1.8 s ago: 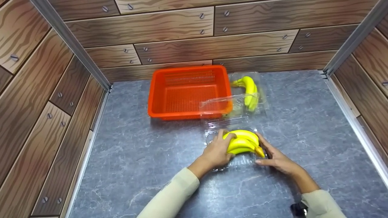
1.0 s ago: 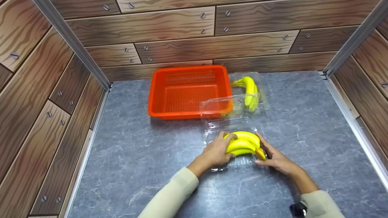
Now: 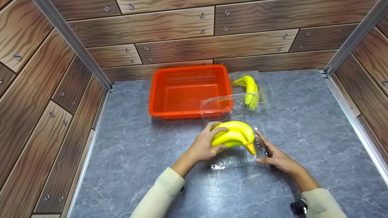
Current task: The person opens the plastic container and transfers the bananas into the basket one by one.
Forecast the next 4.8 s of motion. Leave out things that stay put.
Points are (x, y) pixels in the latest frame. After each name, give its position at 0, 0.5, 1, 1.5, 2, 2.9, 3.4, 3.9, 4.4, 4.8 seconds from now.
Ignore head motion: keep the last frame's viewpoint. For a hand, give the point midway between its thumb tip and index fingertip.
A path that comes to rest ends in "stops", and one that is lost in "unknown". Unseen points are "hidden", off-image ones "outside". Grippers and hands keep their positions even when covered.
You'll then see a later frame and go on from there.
bunch of yellow bananas: (233, 134) (216, 136) (196, 131) (178, 120) (173, 102) (174, 85) (175, 91) (175, 90) (173, 90) (171, 91)
left hand: (233, 140) (217, 141) (198, 135) (183, 125) (177, 109) (177, 95) (177, 98) (178, 99) (178, 99) (184, 101)

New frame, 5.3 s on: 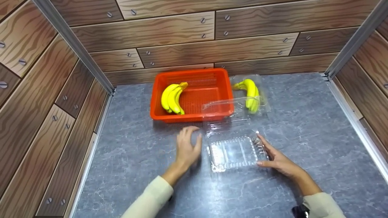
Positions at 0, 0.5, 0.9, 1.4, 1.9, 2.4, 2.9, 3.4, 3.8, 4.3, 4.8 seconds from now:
clear plastic clamshell container: (235, 138) (235, 138) (236, 138) (237, 138) (252, 140) (265, 139) (276, 135) (286, 131) (294, 130) (297, 127) (296, 117)
left hand: (206, 134) (219, 140) (221, 142) (222, 142) (235, 142) (246, 141) (253, 144) (263, 146) (271, 145) (275, 139) (277, 132)
right hand: (261, 149) (261, 149) (262, 146) (262, 140) (272, 141) (287, 143) (302, 143) (311, 142) (319, 144) (327, 143) (325, 133)

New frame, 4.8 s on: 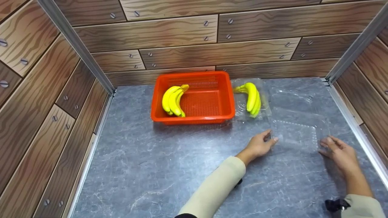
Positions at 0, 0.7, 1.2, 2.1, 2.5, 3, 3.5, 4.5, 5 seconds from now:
clear plastic clamshell container: (297, 121) (294, 114) (293, 111) stops
left hand: (277, 136) (278, 129) (279, 128) (279, 127) (276, 130) (258, 137) (227, 143) (215, 139) (219, 138)
right hand: (326, 138) (325, 130) (322, 128) (325, 127) (326, 128) (304, 134) (276, 135) (263, 115) (262, 113)

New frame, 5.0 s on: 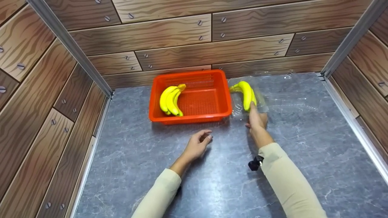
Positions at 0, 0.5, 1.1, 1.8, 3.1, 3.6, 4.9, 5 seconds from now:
clear plastic clamshell container: (248, 99) (251, 106) (258, 124) (259, 132) (239, 146) (227, 149) stops
single yellow banana: (247, 93) (251, 100) (259, 117) (259, 125) (239, 138) (226, 141) stops
left hand: (217, 136) (229, 129) (239, 120) (242, 120) (220, 137) (209, 143) (225, 146) (228, 148)
right hand: (259, 110) (267, 117) (275, 132) (279, 133) (261, 136) (251, 137) (254, 142) (253, 145)

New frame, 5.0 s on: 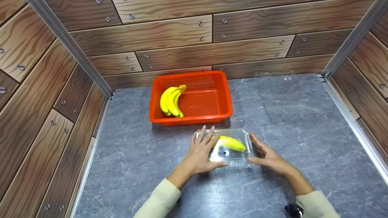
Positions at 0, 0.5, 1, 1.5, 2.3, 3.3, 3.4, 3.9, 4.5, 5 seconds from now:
left hand: (228, 149) (233, 151) (238, 150) (239, 149) (239, 148) (239, 147) (239, 147) (239, 146) (240, 145) (238, 141)

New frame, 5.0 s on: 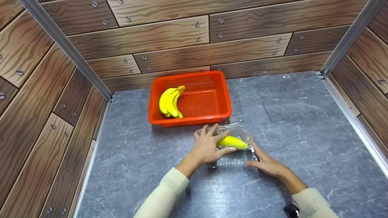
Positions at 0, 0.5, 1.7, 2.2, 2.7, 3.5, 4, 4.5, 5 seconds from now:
left hand: (237, 141) (237, 142) (233, 145) (231, 136) (221, 116) (218, 108) (220, 109) (232, 137) (233, 148)

